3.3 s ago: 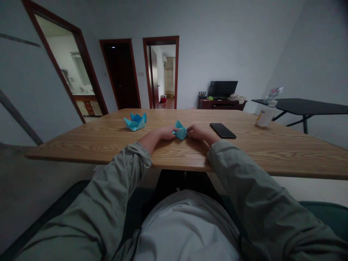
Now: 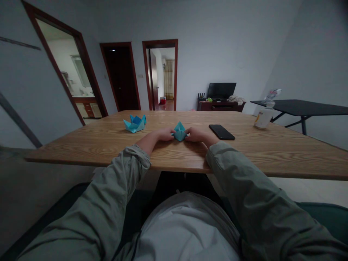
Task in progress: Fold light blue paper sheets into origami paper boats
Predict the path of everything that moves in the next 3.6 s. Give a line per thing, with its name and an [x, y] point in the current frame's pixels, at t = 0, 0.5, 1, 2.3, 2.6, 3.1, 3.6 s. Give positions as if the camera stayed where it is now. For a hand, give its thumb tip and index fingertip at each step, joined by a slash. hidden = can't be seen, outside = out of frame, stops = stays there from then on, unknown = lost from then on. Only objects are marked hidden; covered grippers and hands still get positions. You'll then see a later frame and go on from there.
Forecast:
light blue folded origami boat: [179, 132] [179, 132] [179, 130] [181, 132] [182, 130] [159, 123] [159, 122]
right hand: [186, 140]/[183, 138] [184, 139]/[184, 139] [180, 136]/[179, 135] [184, 132]/[182, 132] [186, 123]/[182, 119] [188, 123]/[185, 121] [188, 124]/[186, 123]

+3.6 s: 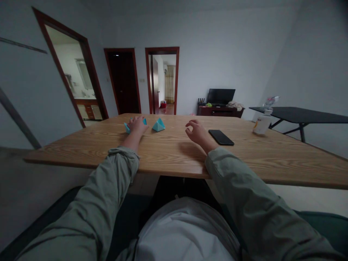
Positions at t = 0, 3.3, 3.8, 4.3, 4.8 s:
light blue creased origami paper: [134, 128] [189, 137] [189, 138] [183, 126] [174, 121]
left hand: [148, 125]/[144, 118] [182, 134]/[185, 135] [182, 135]/[185, 135] [181, 126]/[181, 129] [175, 120]/[175, 122]

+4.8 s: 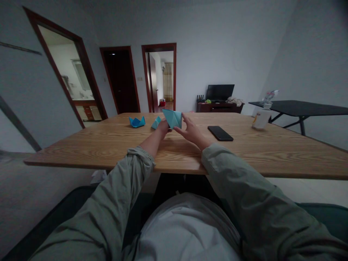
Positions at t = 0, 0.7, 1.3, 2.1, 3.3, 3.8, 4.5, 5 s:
light blue creased origami paper: [173, 119] [181, 121] [184, 121] [183, 120] [181, 124] [184, 128] [181, 122] [181, 120]
left hand: [173, 118]/[174, 120] [178, 121]/[181, 124] [182, 122]/[181, 123] [181, 119]/[177, 118] [178, 121]/[177, 120] [177, 120]/[180, 121] [173, 116]/[173, 117] [175, 117]/[174, 119]
right hand: [175, 129]/[181, 113] [176, 128]/[177, 125] [182, 121]/[182, 122] [183, 123]/[181, 125] [184, 124]/[182, 122] [181, 123]/[178, 127] [192, 115]/[186, 123] [186, 118]/[185, 118]

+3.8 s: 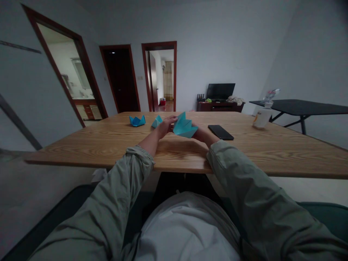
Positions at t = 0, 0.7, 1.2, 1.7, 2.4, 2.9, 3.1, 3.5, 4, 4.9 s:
light blue creased origami paper: [184, 127] [181, 121] [182, 119] [180, 121] [177, 126] [178, 128] [180, 127] [180, 124] [181, 123] [184, 125]
left hand: [178, 119]/[180, 119] [173, 115]/[173, 116] [176, 116]/[175, 118] [179, 120]/[176, 121] [179, 123]/[175, 123] [181, 126]/[179, 124] [183, 125]/[182, 125] [180, 126]/[181, 122] [177, 120]/[177, 117] [186, 127]/[185, 120]
right hand: [182, 122]/[179, 126] [193, 114]/[187, 122] [187, 117]/[186, 117] [183, 122]/[184, 123] [176, 135]/[176, 119] [178, 134]/[176, 121] [182, 130]/[178, 119] [184, 125]/[179, 118] [186, 127]/[183, 116] [181, 122]/[176, 123]

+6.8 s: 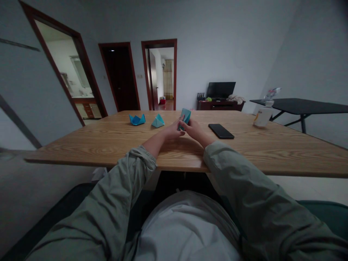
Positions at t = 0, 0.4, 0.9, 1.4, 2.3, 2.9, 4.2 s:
left hand: [185, 134]/[187, 117] [181, 130]/[180, 114] [176, 118]/[175, 118] [176, 118]/[175, 118] [181, 118]/[181, 117] [185, 123]/[182, 118] [164, 115]/[163, 116]
right hand: [181, 122]/[181, 124] [189, 119]/[187, 121] [190, 118]/[194, 108] [187, 119]/[190, 117] [186, 121]/[182, 122] [180, 125]/[179, 121] [194, 118]/[195, 117]

